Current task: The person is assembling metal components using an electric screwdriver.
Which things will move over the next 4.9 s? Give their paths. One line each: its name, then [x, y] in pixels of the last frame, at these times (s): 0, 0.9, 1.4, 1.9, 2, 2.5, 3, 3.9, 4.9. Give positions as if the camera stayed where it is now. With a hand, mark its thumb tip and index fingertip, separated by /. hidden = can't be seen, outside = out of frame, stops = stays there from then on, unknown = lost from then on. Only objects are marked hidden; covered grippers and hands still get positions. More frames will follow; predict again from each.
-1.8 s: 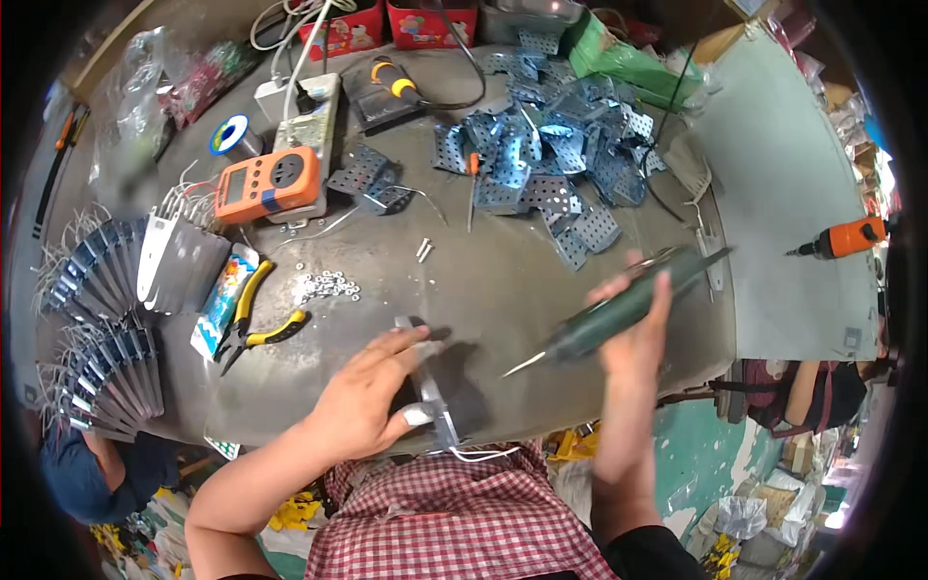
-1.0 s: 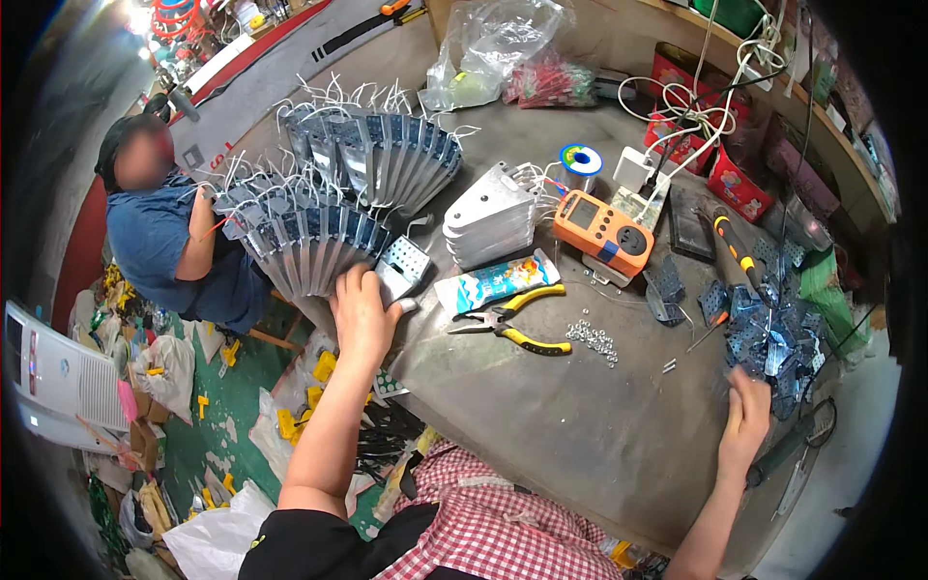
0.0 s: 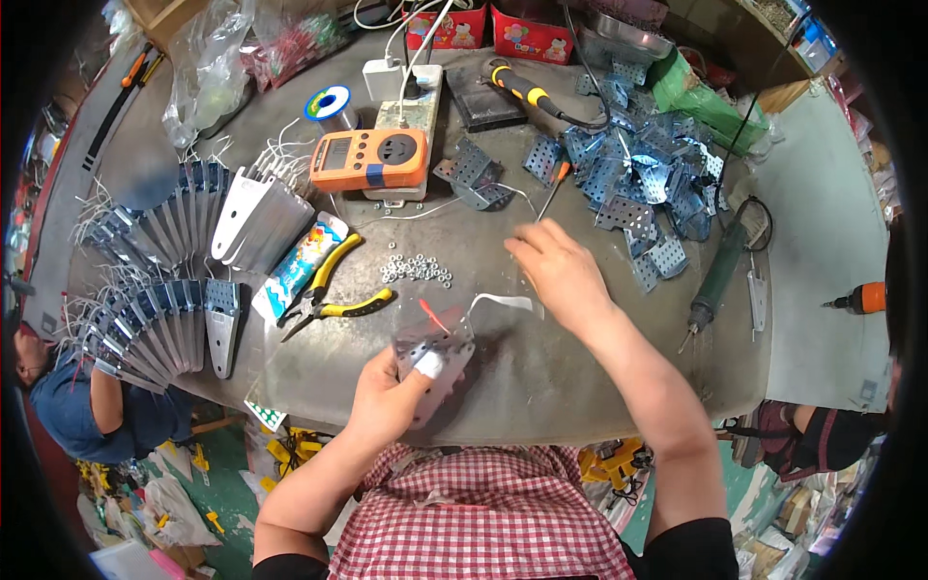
tapered metal heating plate with wires: [438, 374] [439, 376] [435, 369] [469, 373] [488, 347] [639, 269] [619, 311] [540, 407] [506, 382]
perforated blue metal bracket: [434, 352] [437, 349] [433, 312] [461, 298] [476, 283] [651, 247] [634, 280] hidden [505, 340]
perforated blue metal bracket: hidden hidden hidden hidden hidden [556, 156] [504, 347] [511, 378] [486, 339]
left hand: [432, 355]/[446, 342] [439, 362]/[440, 347] [421, 347]/[434, 321] [463, 375]/[460, 323] [479, 357]/[479, 304] [565, 169]/[556, 144] [489, 359]/[507, 333] [494, 372]/[508, 332] [497, 385]/[493, 383]
right hand: [523, 267]/[519, 250] [480, 359]/[492, 336] [493, 314]/[502, 301] [461, 353]/[456, 328] [479, 359]/[471, 320] [633, 302]/[673, 255] [611, 349]/[639, 288] [565, 441]/[540, 361] [673, 309]/[697, 281]

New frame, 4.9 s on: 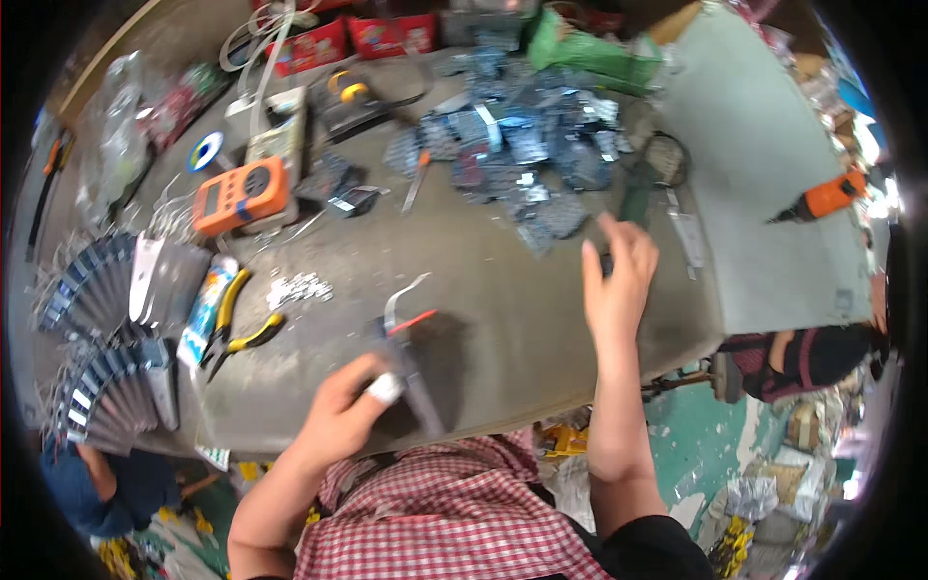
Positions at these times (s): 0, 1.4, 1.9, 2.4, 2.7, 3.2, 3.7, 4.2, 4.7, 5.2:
green electric screwdriver: [632, 207] [554, 343] [555, 340] [550, 343] [549, 345] [553, 349] [556, 344] [555, 345] [546, 338] [545, 335]
tapered metal heating plate with wires: [413, 381] [403, 400] [412, 398] [406, 400] [405, 400] [411, 402] [415, 400] [414, 404] [405, 413] [405, 410]
perforated blue metal bracket: [405, 339] [402, 357] [408, 359] [403, 358] [401, 359] [406, 361] [409, 359] [410, 364] [400, 375] [401, 373]
perforated blue metal bracket: [386, 342] [388, 360] [394, 362] [390, 360] [388, 361] [392, 361] [392, 360] [393, 365] [384, 384] [387, 383]
left hand: [395, 387]/[396, 385] [387, 398]/[386, 399] [298, 322]/[291, 299] [375, 405]/[356, 377] [378, 404]/[356, 381] [394, 415]/[382, 393] [403, 418]/[388, 393] [406, 421]/[387, 396] [403, 430]/[376, 387] [402, 430]/[380, 382]
right hand: [586, 269]/[607, 234] [615, 318]/[586, 288] [610, 317]/[581, 285] [609, 314]/[579, 284] [610, 318]/[582, 292] [606, 324]/[582, 297] [610, 315]/[589, 286] [604, 309]/[580, 287] [592, 313]/[566, 281] [589, 310]/[567, 282]

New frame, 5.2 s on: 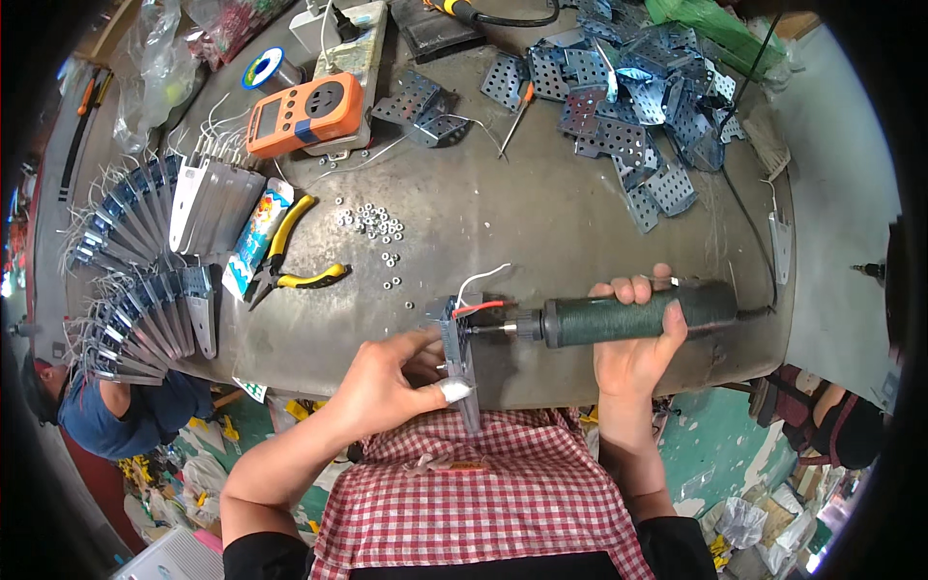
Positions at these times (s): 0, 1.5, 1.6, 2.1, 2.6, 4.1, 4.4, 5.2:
green electric screwdriver: [626, 318] [636, 389] [637, 363] [632, 343] [626, 342] [628, 324] [646, 330] [702, 264]
tapered metal heating plate with wires: [463, 367] [483, 377] [478, 341] [474, 325] [466, 331] [456, 330] [473, 332] [188, 322]
perforated blue metal bracket: [465, 326] [499, 444] [493, 407] [484, 375] [476, 377] [473, 393] [484, 391] hidden
perforated blue metal bracket: [448, 335] [486, 443] [480, 406] [469, 376] [464, 379] [455, 400] [468, 395] [187, 281]
left hand: [458, 393]/[442, 334] [489, 455]/[486, 384] [487, 424]/[485, 358] [402, 325]/[413, 310] [438, 365]/[424, 344] [465, 383]/[455, 362] [469, 365]/[464, 315] [219, 325]/[195, 323]
right hand: [680, 307]/[662, 266] [705, 389]/[701, 336] [703, 369]/[696, 318] [699, 340]/[684, 293] [692, 338]/[677, 294] [706, 321]/[686, 276] [728, 313]/[700, 269] [673, 188]/[668, 169]

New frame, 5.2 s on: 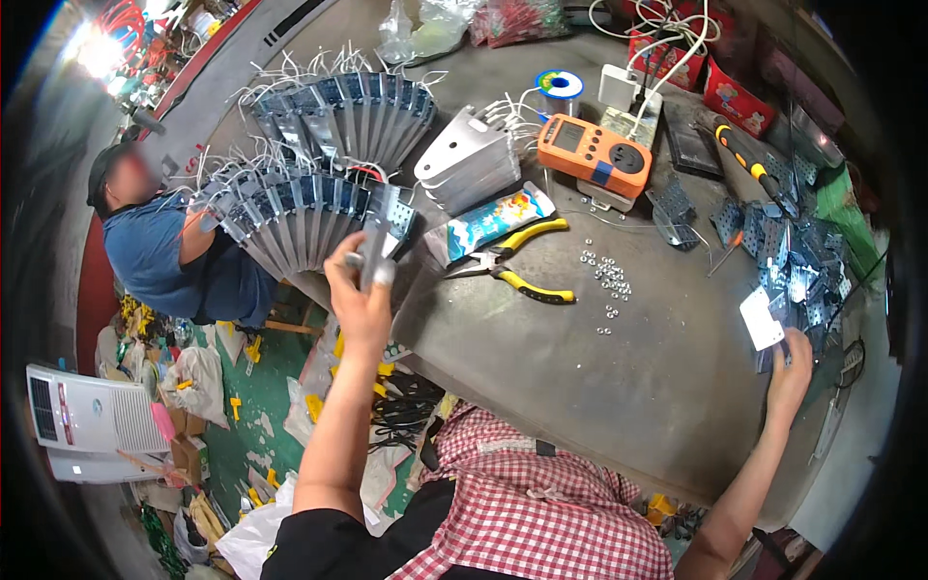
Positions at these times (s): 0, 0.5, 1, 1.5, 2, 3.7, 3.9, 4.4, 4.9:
green electric screwdriver: [788, 408] [811, 389] stops
tapered metal heating plate with wires: [455, 145] [455, 145] [587, 355] [653, 408] hidden [600, 369] [609, 371] [609, 381] [608, 351]
perforated blue metal bracket: [761, 319] [697, 378] [655, 387] [663, 399] hidden [615, 329] [625, 344] [622, 359] [623, 296]
left hand: [392, 266]/[365, 249] [435, 202]/[421, 164] [574, 313]/[595, 309] [650, 400]/[645, 404] [595, 426]/[602, 403] [605, 348]/[619, 346] [610, 370]/[618, 344] [617, 373]/[625, 356] [604, 327]/[618, 304]
right hand: [783, 348]/[787, 333] [713, 372]/[715, 359] [681, 390]/[690, 376] [853, 207]/[852, 200] [841, 152]/[843, 145] [656, 368]/[664, 354] [657, 384]/[662, 375] [642, 383]/[659, 355] [717, 261]/[723, 255]

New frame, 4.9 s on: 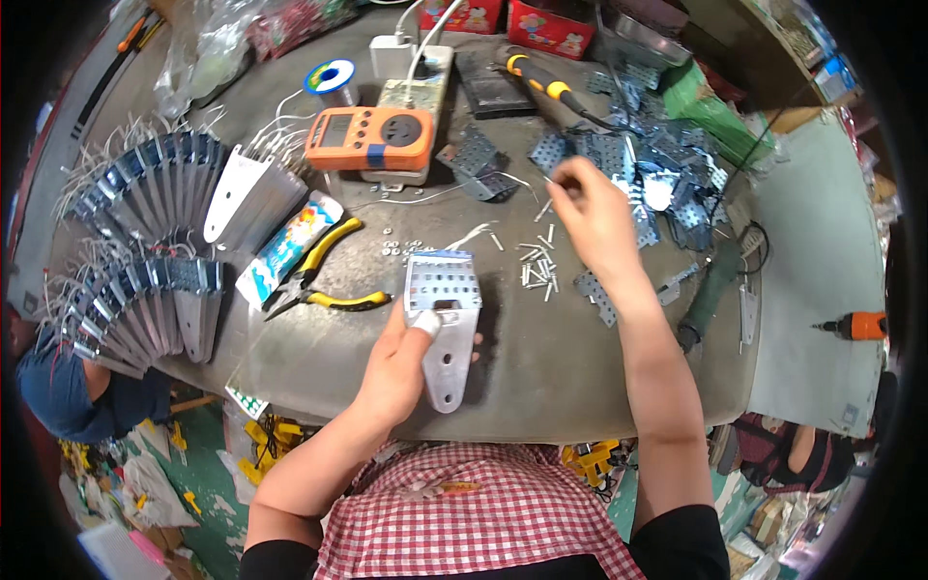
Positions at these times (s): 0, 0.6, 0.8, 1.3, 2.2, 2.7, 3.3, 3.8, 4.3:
green electric screwdriver: [709, 293] [709, 293] [709, 293] [709, 293] [709, 293] [711, 289] [638, 366] [630, 375] [620, 374]
tapered metal heating plate with wires: [447, 339] [499, 372] [518, 330] [631, 351] [521, 366] [470, 394] stops
perforated blue metal bracket: [441, 278] [499, 296] [511, 286] [656, 312] [519, 330] [479, 352] stops
perforated blue metal bracket: [593, 294] [593, 294] [593, 294] [612, 285] [505, 330] [462, 350] stops
left hand: [428, 320]/[440, 287] [496, 375]/[500, 321] [541, 380]/[534, 309] [588, 276]/[598, 260] [509, 366]/[501, 349] [468, 387]/[456, 383] [471, 391]/[462, 386] [471, 392]/[461, 385] [407, 329]/[416, 316]
right hand: [543, 202]/[549, 194] [501, 358]/[501, 341] [521, 378]/[524, 323] [632, 371]/[661, 321] [518, 401]/[541, 346] [689, 311]/[715, 285] [683, 365]/[663, 303] [692, 368]/[672, 333] [681, 363]/[659, 325]

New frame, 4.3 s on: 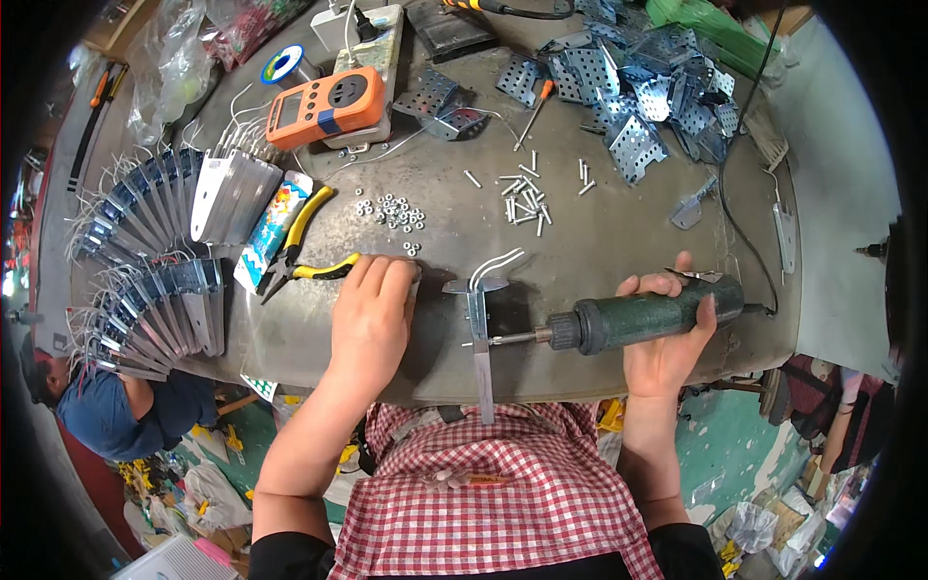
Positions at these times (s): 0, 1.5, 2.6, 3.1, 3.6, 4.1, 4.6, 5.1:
green electric screwdriver: [645, 316] [655, 306] [648, 320] [649, 315] [651, 319] [659, 328] stops
tapered metal heating plate with wires: [481, 352] [484, 351] [472, 374] [468, 364] [377, 288] [432, 289] [432, 289] [488, 320]
perforated blue metal bracket: [486, 302] [489, 302] [485, 322] [484, 310] [485, 330] [486, 351] [486, 351] [493, 363]
perforated blue metal bracket: [468, 303] [471, 306] [462, 336] [455, 327] hidden hidden hidden [479, 364]
left hand: [399, 288]/[404, 273] [482, 373]/[461, 342] [481, 400]/[455, 333] [478, 390]/[458, 327] [376, 342]/[368, 309] [378, 258]/[355, 224] [384, 279]/[384, 256] [462, 341]/[445, 317]
right hand: [715, 299]/[686, 255] [718, 304]/[700, 260] [704, 318]/[689, 273] [700, 319]/[684, 275] [670, 301]/[650, 262] [667, 308]/[646, 266] [661, 309]/[646, 267] [708, 323]/[689, 282]

